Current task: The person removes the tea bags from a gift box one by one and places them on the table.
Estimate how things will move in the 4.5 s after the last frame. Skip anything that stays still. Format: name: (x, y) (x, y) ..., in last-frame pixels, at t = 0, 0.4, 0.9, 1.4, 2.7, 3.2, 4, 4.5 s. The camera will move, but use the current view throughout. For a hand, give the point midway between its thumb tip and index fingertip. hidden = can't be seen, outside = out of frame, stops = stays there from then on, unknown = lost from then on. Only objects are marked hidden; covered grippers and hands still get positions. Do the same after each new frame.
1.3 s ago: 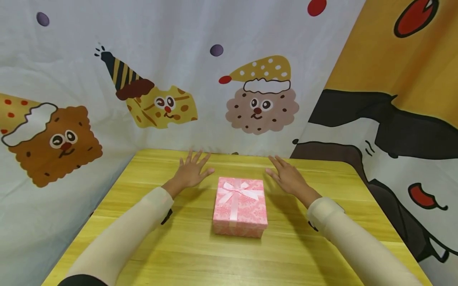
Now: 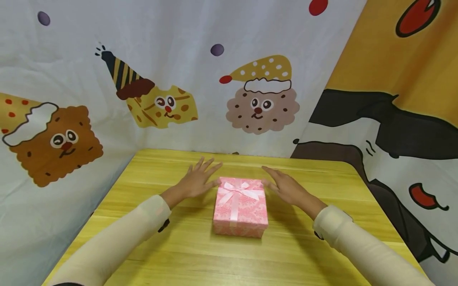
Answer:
pink gift box lid with bow: (241, 200) (241, 200) (241, 200) (241, 200) (241, 201) (241, 198) (243, 192) (240, 191)
right hand: (264, 174) (261, 181) (261, 187) (260, 188) (260, 188) (261, 185) (262, 178) (260, 177)

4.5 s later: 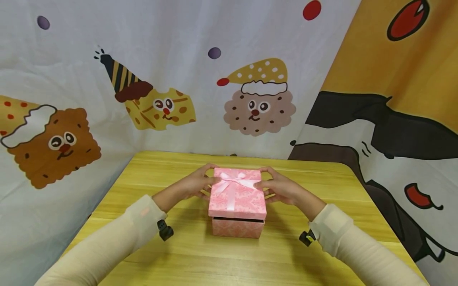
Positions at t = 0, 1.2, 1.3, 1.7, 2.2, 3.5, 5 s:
pink gift box lid with bow: (238, 191) (206, 186) (205, 186) (195, 183) (183, 182) (172, 189) (172, 197)
left hand: (221, 172) (190, 166) (188, 166) (178, 166) (167, 166) (157, 180) (159, 184)
right hand: (257, 178) (228, 171) (226, 170) (217, 169) (207, 170) (191, 185) (189, 189)

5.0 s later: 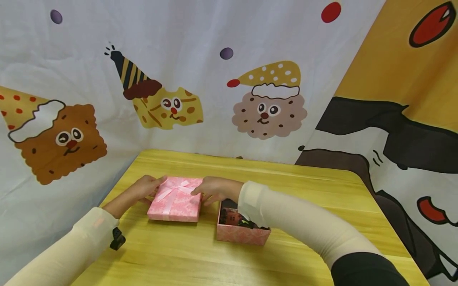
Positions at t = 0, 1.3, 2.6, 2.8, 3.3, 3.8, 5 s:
left hand: (164, 185) (163, 190) (164, 180) (165, 179) (170, 176) (177, 172) (202, 166)
right hand: (195, 191) (191, 194) (194, 186) (195, 186) (199, 182) (204, 178) (227, 174)

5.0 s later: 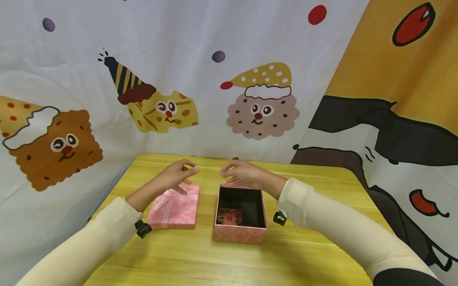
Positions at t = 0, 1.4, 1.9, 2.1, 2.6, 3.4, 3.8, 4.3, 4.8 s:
left hand: (198, 167) (226, 176) (228, 179) (228, 181) (226, 188) (223, 191) stops
right hand: (222, 174) (247, 176) (254, 178) (255, 178) (256, 179) (256, 179) (250, 182) (235, 199) (232, 206)

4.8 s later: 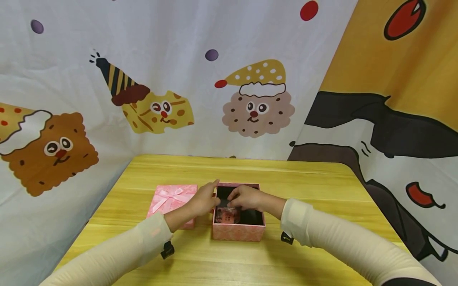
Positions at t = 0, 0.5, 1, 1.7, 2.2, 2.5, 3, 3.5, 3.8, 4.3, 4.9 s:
red and black tea bag packet: (228, 216) (228, 215) (229, 214) (232, 208) (236, 201) (239, 198) (248, 192) (256, 187) (263, 184) (272, 180) (276, 183)
right hand: (229, 205) (230, 210) (226, 212) (230, 204) (234, 194) (237, 191) (246, 185) (253, 179) (260, 176) (270, 173) (277, 175)

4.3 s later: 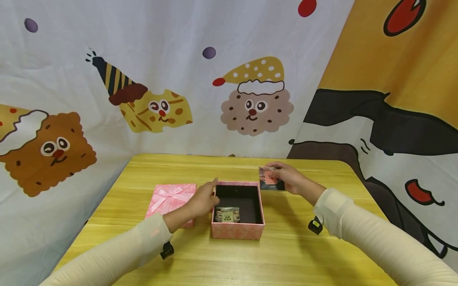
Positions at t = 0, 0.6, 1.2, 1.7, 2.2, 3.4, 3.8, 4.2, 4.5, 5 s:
red and black tea bag packet: (271, 179) (275, 181) (273, 185) (273, 187) stops
right hand: (269, 171) (276, 174) (275, 179) (276, 182) (280, 182) (272, 178) (269, 179) (267, 178) (264, 178) (256, 181)

